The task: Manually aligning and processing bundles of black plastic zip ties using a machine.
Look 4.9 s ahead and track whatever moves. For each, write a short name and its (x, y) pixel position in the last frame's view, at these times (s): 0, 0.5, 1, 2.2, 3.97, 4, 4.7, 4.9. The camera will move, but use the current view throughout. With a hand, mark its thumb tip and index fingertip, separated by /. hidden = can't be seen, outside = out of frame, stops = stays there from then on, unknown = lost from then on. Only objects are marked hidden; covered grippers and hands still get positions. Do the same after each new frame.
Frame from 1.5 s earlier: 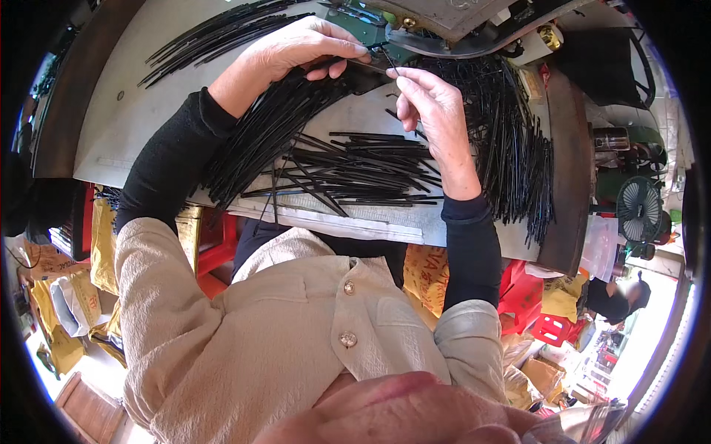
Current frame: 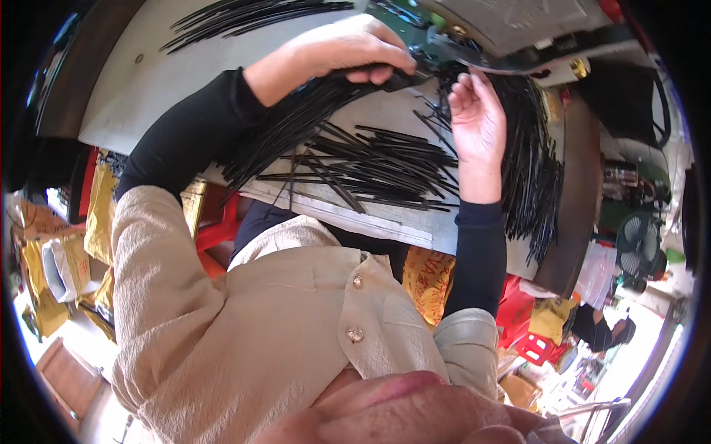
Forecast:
bundle of long black strips: (383, 69) (294, 45) hidden hidden hidden hidden hidden hidden
short black strip: hidden (428, 88) (464, 119) (431, 132) hidden hidden hidden hidden
bundle of long black strips: hidden hidden hidden (339, 64) (366, 101) (366, 102) (374, 85) (379, 82)
left hand: (412, 66)/(406, 74) (342, 13)/(340, 10) (330, 12)/(324, 10) (391, 51)/(391, 37) (393, 100)/(378, 100) (393, 100)/(376, 101) (416, 90)/(386, 97) (420, 87)/(389, 99)
right hand: (481, 82)/(472, 70) (485, 78)/(471, 70) (483, 78)/(468, 71) (420, 81)/(406, 71) (397, 107)/(387, 104) (400, 107)/(390, 104) (450, 81)/(434, 83) (453, 83)/(436, 84)

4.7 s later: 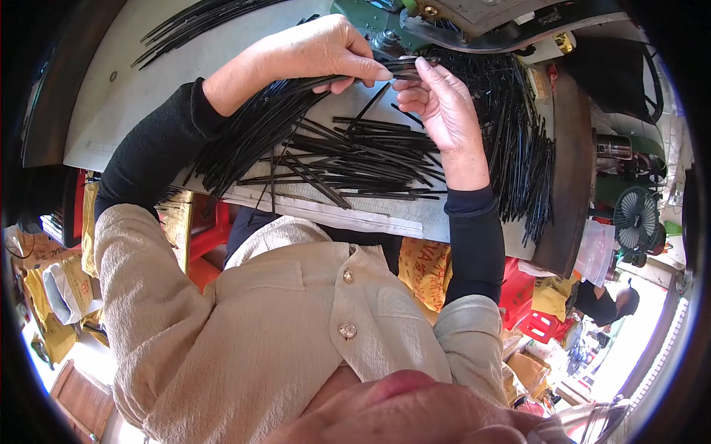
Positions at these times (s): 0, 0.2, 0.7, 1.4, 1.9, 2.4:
bundle of long black strips: (347, 75) (351, 72) (371, 27) (370, 24) (366, 25) (333, 58)
left hand: (390, 77)/(361, 86) (394, 74)/(363, 89) (365, 21)/(347, 40) (359, 14)/(339, 33) (359, 17)/(336, 37) (369, 56)/(350, 71)
right hand: (427, 64)/(410, 67) (429, 66)/(412, 68) (460, 53)/(444, 52) (454, 47)/(439, 45) (450, 49)/(435, 46) (404, 79)/(408, 66)

